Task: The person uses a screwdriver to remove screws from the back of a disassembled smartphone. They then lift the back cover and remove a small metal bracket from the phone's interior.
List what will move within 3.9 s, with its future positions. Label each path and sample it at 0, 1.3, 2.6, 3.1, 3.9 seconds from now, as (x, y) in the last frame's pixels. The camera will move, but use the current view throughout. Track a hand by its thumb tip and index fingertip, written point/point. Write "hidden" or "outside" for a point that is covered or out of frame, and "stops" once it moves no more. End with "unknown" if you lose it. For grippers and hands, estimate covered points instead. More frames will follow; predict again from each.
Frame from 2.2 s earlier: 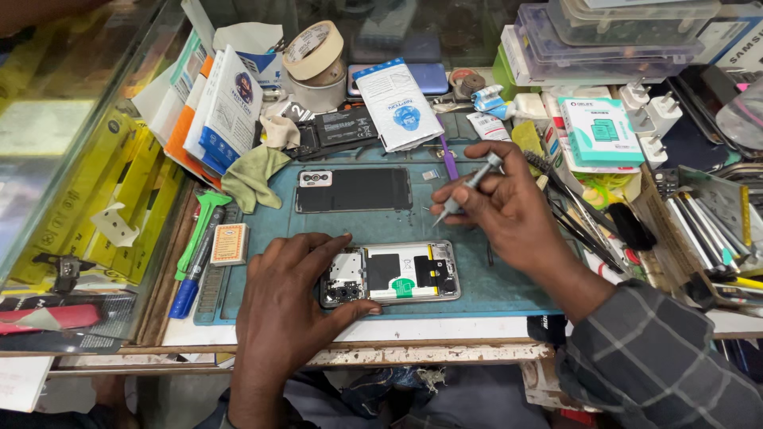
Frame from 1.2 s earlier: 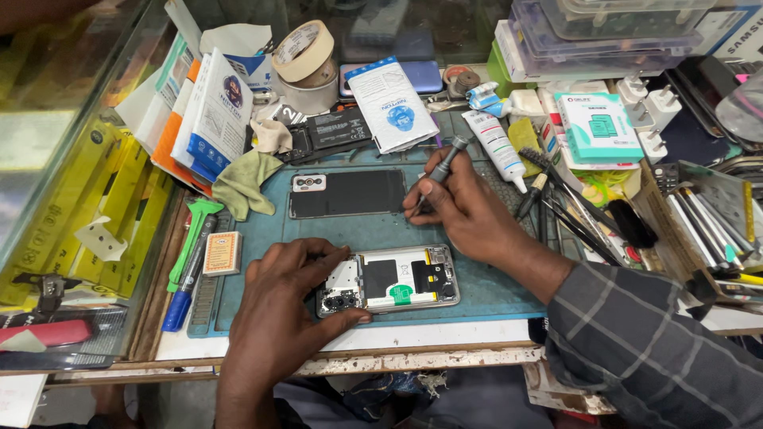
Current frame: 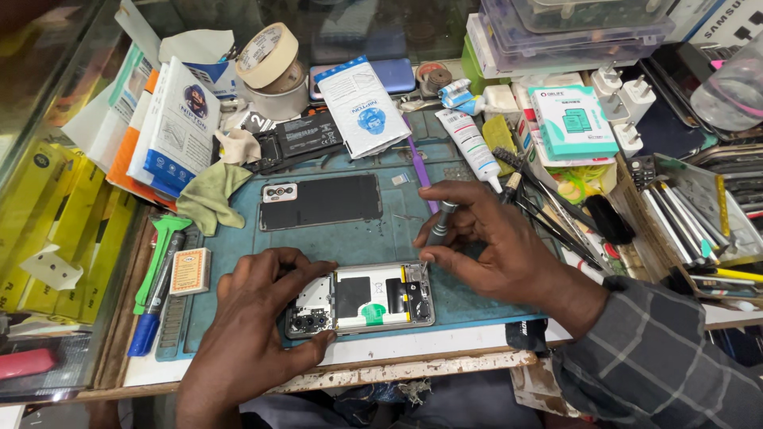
left hand: (325, 344)/(332, 262) (358, 346)/(327, 258) (347, 346)/(322, 263) (237, 316)/(273, 292) (323, 318)/(303, 290)
right hand: (428, 258)/(425, 191) (427, 265)/(429, 212) (431, 251)/(411, 204) (440, 243)/(413, 195) (472, 238)/(411, 203)

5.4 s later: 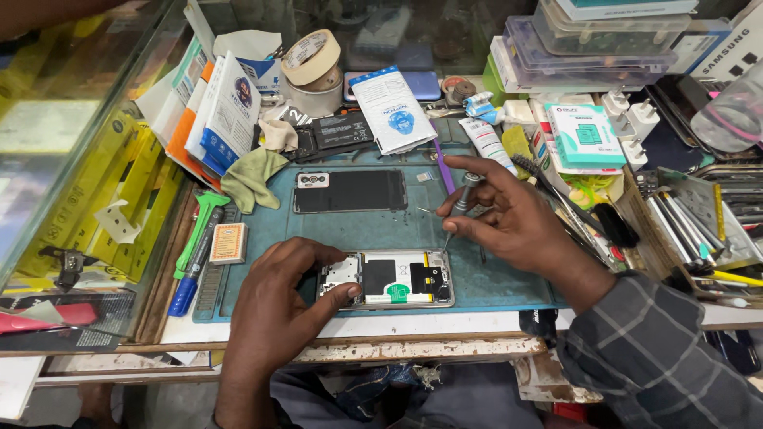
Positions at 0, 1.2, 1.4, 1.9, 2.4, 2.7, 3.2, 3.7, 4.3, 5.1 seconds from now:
gray precision screwdriver: (461, 204) (440, 166) (443, 165) (441, 172) (442, 171) (448, 168) (469, 200) (453, 213) (455, 223) (453, 220)
right hand: (451, 226)/(447, 160) (430, 164)/(431, 168) (436, 160)/(433, 165) (431, 184)/(442, 186) (429, 179)/(436, 186) (433, 179)/(443, 181) (456, 220)/(455, 185) (445, 234)/(435, 176) (437, 241)/(436, 199) (443, 240)/(426, 197)

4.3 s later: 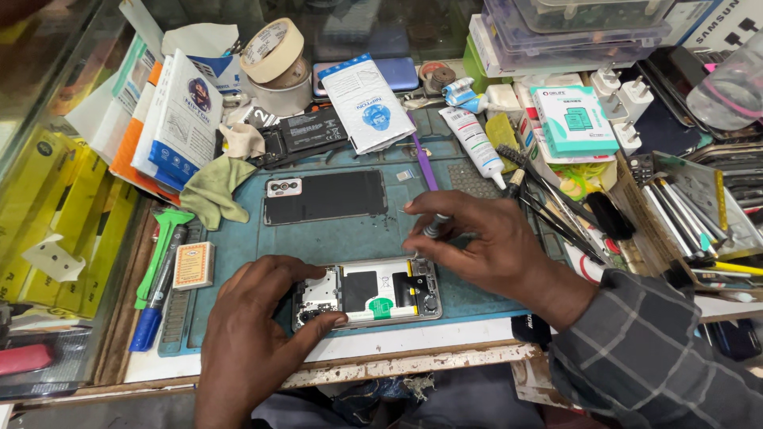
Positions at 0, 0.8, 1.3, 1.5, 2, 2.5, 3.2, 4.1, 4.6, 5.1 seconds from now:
gray precision screwdriver: (430, 231) (426, 230) (431, 229) (427, 230) (427, 226) (435, 217) (428, 225) (429, 224) (429, 221) (430, 211)
right hand: (413, 250)/(408, 207) (418, 252)/(395, 208) (414, 253)/(394, 183) (442, 246)/(396, 181) (440, 238)/(395, 178) (452, 238)/(402, 180) (452, 233)/(390, 191) (453, 232)/(393, 183) (421, 246)/(400, 172) (426, 239)/(424, 147)

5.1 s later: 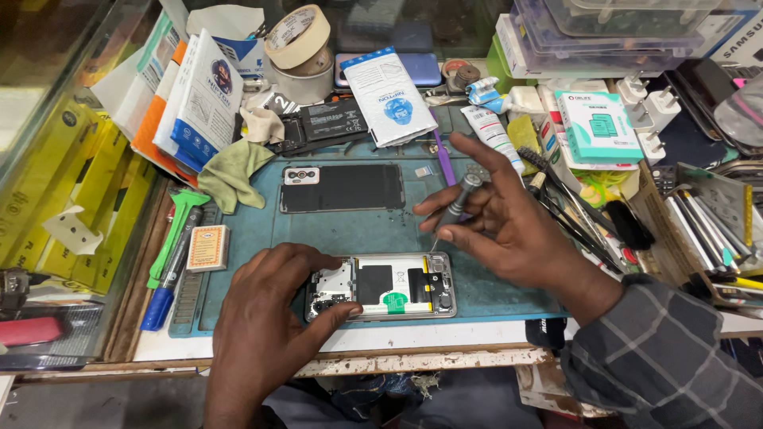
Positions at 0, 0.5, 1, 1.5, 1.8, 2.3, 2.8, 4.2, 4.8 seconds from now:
gray precision screwdriver: (454, 207) (458, 177) (424, 166) (466, 193) (443, 222) (433, 201) (473, 186) (484, 227) (473, 239)
left hand: (354, 311)/(329, 270) (355, 306)/(331, 268) (355, 306)/(329, 267) (355, 310)/(331, 266) (355, 308)/(332, 267) (356, 308)/(332, 266) (360, 312)/(335, 264) (374, 334)/(351, 245) (374, 334)/(355, 245)
right hand: (448, 235)/(453, 142) (445, 186)/(450, 170) (412, 184)/(422, 155) (455, 214)/(452, 208) (427, 241)/(431, 224) (414, 211)/(419, 200) (469, 214)/(457, 167) (466, 253)/(478, 184) (455, 269)/(457, 208)

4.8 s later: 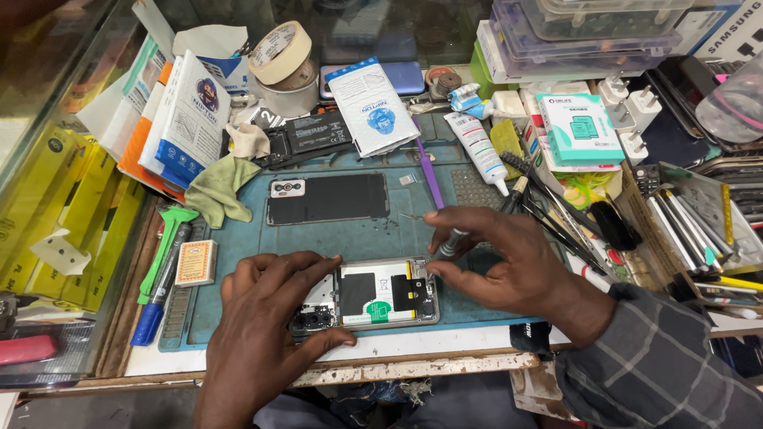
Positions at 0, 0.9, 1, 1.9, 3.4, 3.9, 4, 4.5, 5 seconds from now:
gray precision screwdriver: (448, 247) (440, 249) (438, 252) (442, 242) (440, 238) (439, 238) (438, 235) (445, 221) (447, 218)
left hand: (356, 345)/(334, 256) (356, 340)/(335, 251) (354, 341)/(333, 250) (353, 339)/(330, 252) (355, 336)/(331, 253) (353, 337)/(330, 254) (354, 335)/(331, 253) (354, 342)/(328, 260) (415, 283)/(408, 257)
right hand: (434, 276)/(430, 216) (430, 272)/(412, 227) (429, 290)/(420, 239) (446, 254)/(421, 214) (449, 246)/(418, 204) (443, 245)/(421, 199) (428, 269)/(413, 194) (438, 249)/(436, 165) (440, 239)/(447, 179)

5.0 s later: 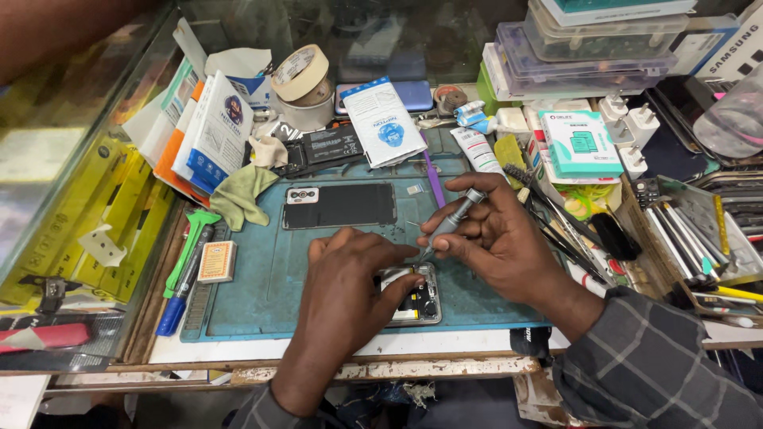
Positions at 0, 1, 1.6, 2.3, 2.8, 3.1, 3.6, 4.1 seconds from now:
gray precision screwdriver: (449, 223) (450, 238) (443, 265) (443, 262) stops
left hand: (419, 283)/(413, 259) (365, 286)/(345, 254) (368, 299)/(345, 261) stops
right hand: (443, 243)/(450, 187) (438, 267)/(435, 202) (428, 300)/(423, 238) (459, 273)/(422, 234) (466, 258)/(417, 224) (457, 270)/(420, 229) (447, 275)/(418, 231) (458, 254)/(413, 221)

